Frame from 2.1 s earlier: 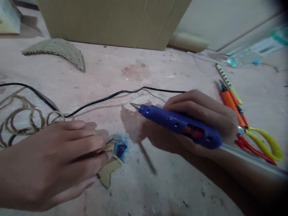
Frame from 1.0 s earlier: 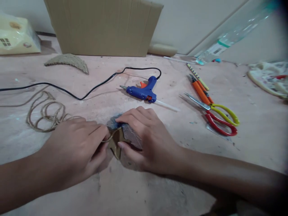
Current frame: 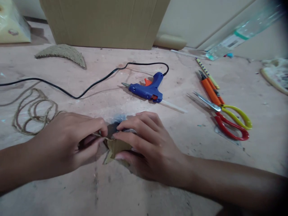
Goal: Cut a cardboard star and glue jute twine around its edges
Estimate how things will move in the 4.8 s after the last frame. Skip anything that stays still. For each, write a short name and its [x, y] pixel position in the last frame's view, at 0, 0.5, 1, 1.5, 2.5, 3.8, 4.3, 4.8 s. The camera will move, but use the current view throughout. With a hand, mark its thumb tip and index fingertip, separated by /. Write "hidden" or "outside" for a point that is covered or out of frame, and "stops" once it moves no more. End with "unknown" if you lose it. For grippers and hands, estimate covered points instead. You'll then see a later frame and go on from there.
left hand: [103, 136]/[100, 142] [101, 135]/[94, 145] [101, 135]/[93, 145] [102, 136]/[93, 147] [99, 138]/[95, 145] unknown
right hand: [116, 151]/[116, 138] [115, 153]/[111, 140] [118, 150]/[111, 142] [117, 151]/[110, 141] [118, 150]/[113, 141] [121, 149]/[111, 142] [119, 148]/[112, 139] [149, 111]/[136, 106]

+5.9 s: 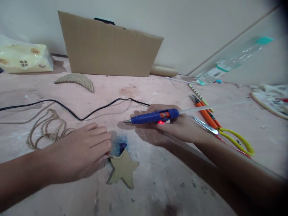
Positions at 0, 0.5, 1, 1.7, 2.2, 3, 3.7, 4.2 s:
blue hot glue gun: [155, 116] [155, 116] [158, 105] [162, 175] [156, 174] [157, 174] [161, 177] [164, 179]
right hand: [153, 124]/[149, 121] [155, 123]/[152, 121] [159, 110]/[164, 115] [150, 158]/[141, 155] [150, 159]/[142, 156] [151, 159]/[141, 156] [150, 157]/[144, 157] [149, 156]/[145, 158]

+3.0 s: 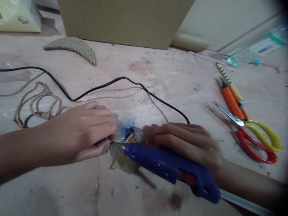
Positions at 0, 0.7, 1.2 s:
blue hot glue gun: [172, 167] [177, 172] [180, 174]
right hand: [166, 150]/[150, 144] [164, 146]/[155, 146] [162, 145]/[155, 147]

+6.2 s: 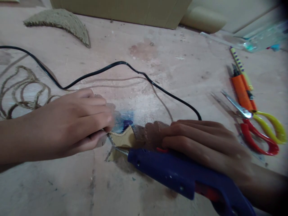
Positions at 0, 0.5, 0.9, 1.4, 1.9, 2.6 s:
blue hot glue gun: [188, 177] [187, 178] [187, 179] [185, 183] [183, 185] [181, 188]

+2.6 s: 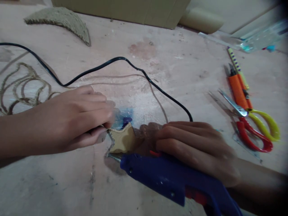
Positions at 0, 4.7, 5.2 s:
blue hot glue gun: [179, 181] [180, 89] [180, 89]
cardboard star: [122, 141] [128, 137] [128, 134]
jute twine: [25, 90] [20, 103] [20, 103]
right hand: [159, 150]/[155, 151] [120, 162]/[113, 118] [123, 147]/[115, 126]

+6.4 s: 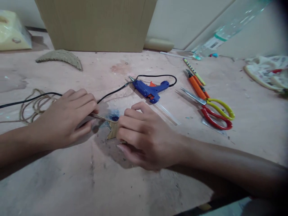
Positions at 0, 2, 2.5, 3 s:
cardboard star: [115, 129] [116, 105] [121, 118] [128, 125]
left hand: [96, 117]/[95, 117] [94, 112]/[93, 117] [97, 119]/[102, 127] unknown

